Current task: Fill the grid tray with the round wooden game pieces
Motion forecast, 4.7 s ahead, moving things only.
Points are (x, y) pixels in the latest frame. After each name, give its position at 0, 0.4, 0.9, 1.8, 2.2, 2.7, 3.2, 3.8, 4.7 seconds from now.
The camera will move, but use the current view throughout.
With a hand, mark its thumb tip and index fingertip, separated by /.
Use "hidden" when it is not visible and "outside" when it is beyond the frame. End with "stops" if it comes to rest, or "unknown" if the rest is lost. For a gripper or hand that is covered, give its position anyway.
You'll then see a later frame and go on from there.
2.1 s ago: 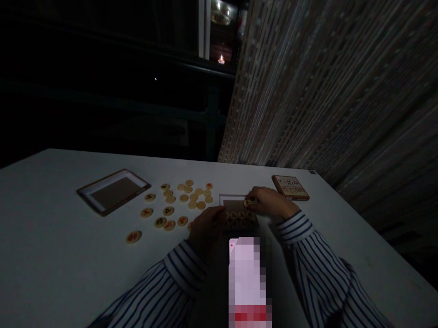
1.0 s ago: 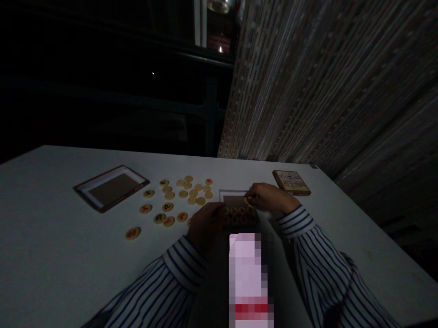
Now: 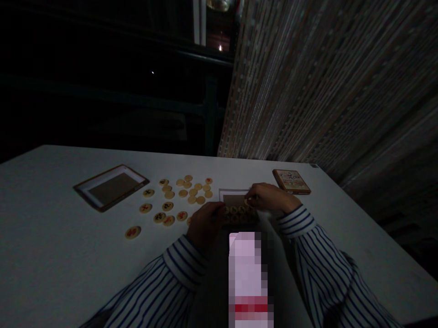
right hand: (252, 202)/(246, 202) (251, 201)/(246, 200) (251, 201)/(247, 199) (260, 205)/(255, 199) (258, 209)/(254, 204) stops

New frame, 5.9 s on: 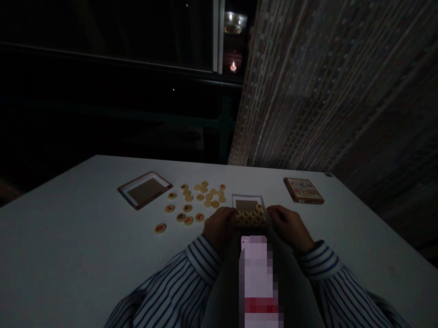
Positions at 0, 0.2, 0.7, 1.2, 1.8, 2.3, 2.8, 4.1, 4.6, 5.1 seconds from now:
round wooden game piece with dark character: (188, 208) (188, 208) hidden hidden hidden hidden (182, 199) (212, 203) (226, 199) (242, 191)
left hand: (232, 216)/(237, 213) (233, 214)/(237, 210) (215, 196)/(216, 192) (180, 199)/(181, 193) (185, 207)/(180, 206) (187, 209)/(184, 205) (183, 201)/(181, 198) (213, 207)/(210, 198) (226, 204)/(226, 195) (242, 195)/(241, 186)
right hand: (272, 212)/(266, 212) (272, 211)/(265, 211) (271, 211)/(267, 213) (254, 204)/(252, 206) (207, 203)/(210, 209) (202, 206)/(204, 209) (205, 205)/(205, 208) (232, 193)/(227, 189) (245, 190)/(242, 193) (251, 189)/(247, 190)

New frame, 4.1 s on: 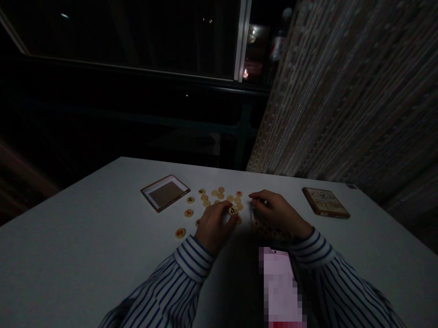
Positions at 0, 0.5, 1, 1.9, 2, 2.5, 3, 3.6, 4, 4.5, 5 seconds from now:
round wooden game piece with dark character: (233, 210) (248, 207) (265, 200) (271, 198) (269, 198) (269, 199) (270, 199) (274, 203) (274, 204) (274, 208) (271, 213)
left hand: (234, 215)/(232, 205) (248, 212)/(247, 203) (263, 203)/(262, 194) (269, 196)/(268, 195) (269, 196)/(267, 195) (268, 197)/(267, 195) (269, 197)/(268, 197) (256, 198)/(257, 194) (255, 203)/(257, 200) stops
right hand: (254, 202)/(248, 197) (268, 200)/(264, 202) (274, 198)/(269, 199) (275, 196)/(269, 195) (274, 196)/(267, 196) (271, 202)/(266, 195) (271, 203)/(266, 197) (275, 205)/(272, 201) (276, 208)/(272, 204) (277, 211)/(272, 209) (274, 214)/(270, 213)

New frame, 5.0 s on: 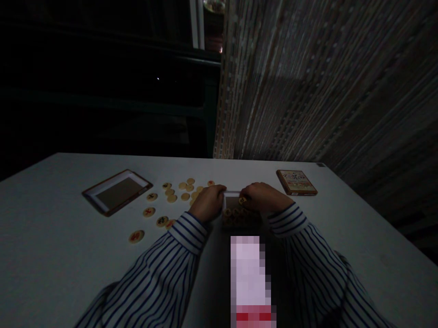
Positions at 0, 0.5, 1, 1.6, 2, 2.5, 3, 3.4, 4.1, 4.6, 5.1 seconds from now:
left hand: (223, 193)/(228, 190) (223, 193)/(228, 191) (223, 193)/(228, 191) (224, 194)/(229, 192) (224, 194)/(229, 192) (224, 194)/(228, 192) (224, 194)/(228, 191) (224, 194)/(228, 192) (220, 190)/(224, 186) (202, 178)/(205, 174) (158, 177)/(163, 170)
right hand: (245, 202)/(242, 200) (247, 203)/(245, 203) (246, 202)/(242, 202) (249, 203)/(242, 202) (253, 197)/(245, 197) (254, 200)/(247, 201) (252, 199)/(244, 200) (250, 201)/(241, 202) (248, 193)/(243, 195) (244, 185)/(242, 187) (216, 180)/(213, 177)

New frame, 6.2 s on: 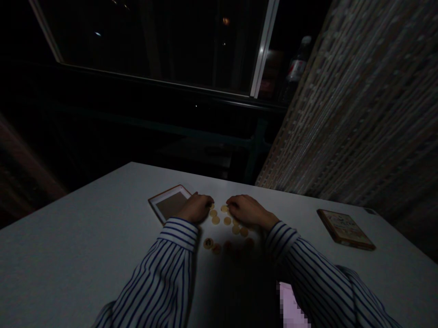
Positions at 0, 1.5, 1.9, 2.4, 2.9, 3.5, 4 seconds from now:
round wooden game piece with dark character: hidden hidden hidden (223, 196) (231, 195) (246, 198) (264, 206)
left hand: (210, 207)/(216, 206) (209, 201)/(214, 197) (208, 199)/(212, 197) (217, 194)/(221, 196) (229, 193)/(230, 201) (246, 195)/(247, 200) (264, 201)/(263, 206)
right hand: (230, 206)/(226, 206) (219, 208)/(222, 208) (219, 207)/(220, 206) (224, 201)/(222, 195) (230, 202)/(229, 193) (256, 205)/(252, 193) (279, 210)/(269, 202)

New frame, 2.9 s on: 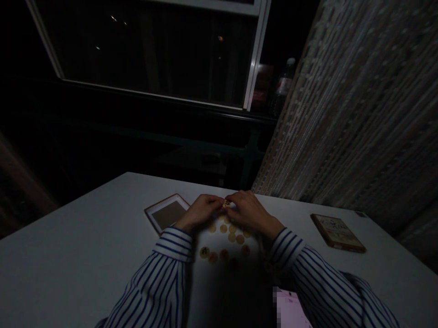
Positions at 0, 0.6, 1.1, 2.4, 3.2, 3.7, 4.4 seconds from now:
round wooden game piece with dark character: (227, 203) (241, 206) (257, 212) (282, 213) (281, 219) stops
left hand: (224, 201)/(226, 209) (241, 203)/(242, 207) (258, 208)/(258, 213) (283, 210)/(282, 214) (282, 217)/(279, 219) (282, 216)/(280, 216) (282, 216)/(278, 215)
right hand: (226, 210)/(225, 201) (251, 212)/(247, 200) (273, 216)/(263, 209) (288, 212)/(278, 209) (288, 217)/(278, 214) (285, 222)/(277, 214) (285, 222)/(277, 213)

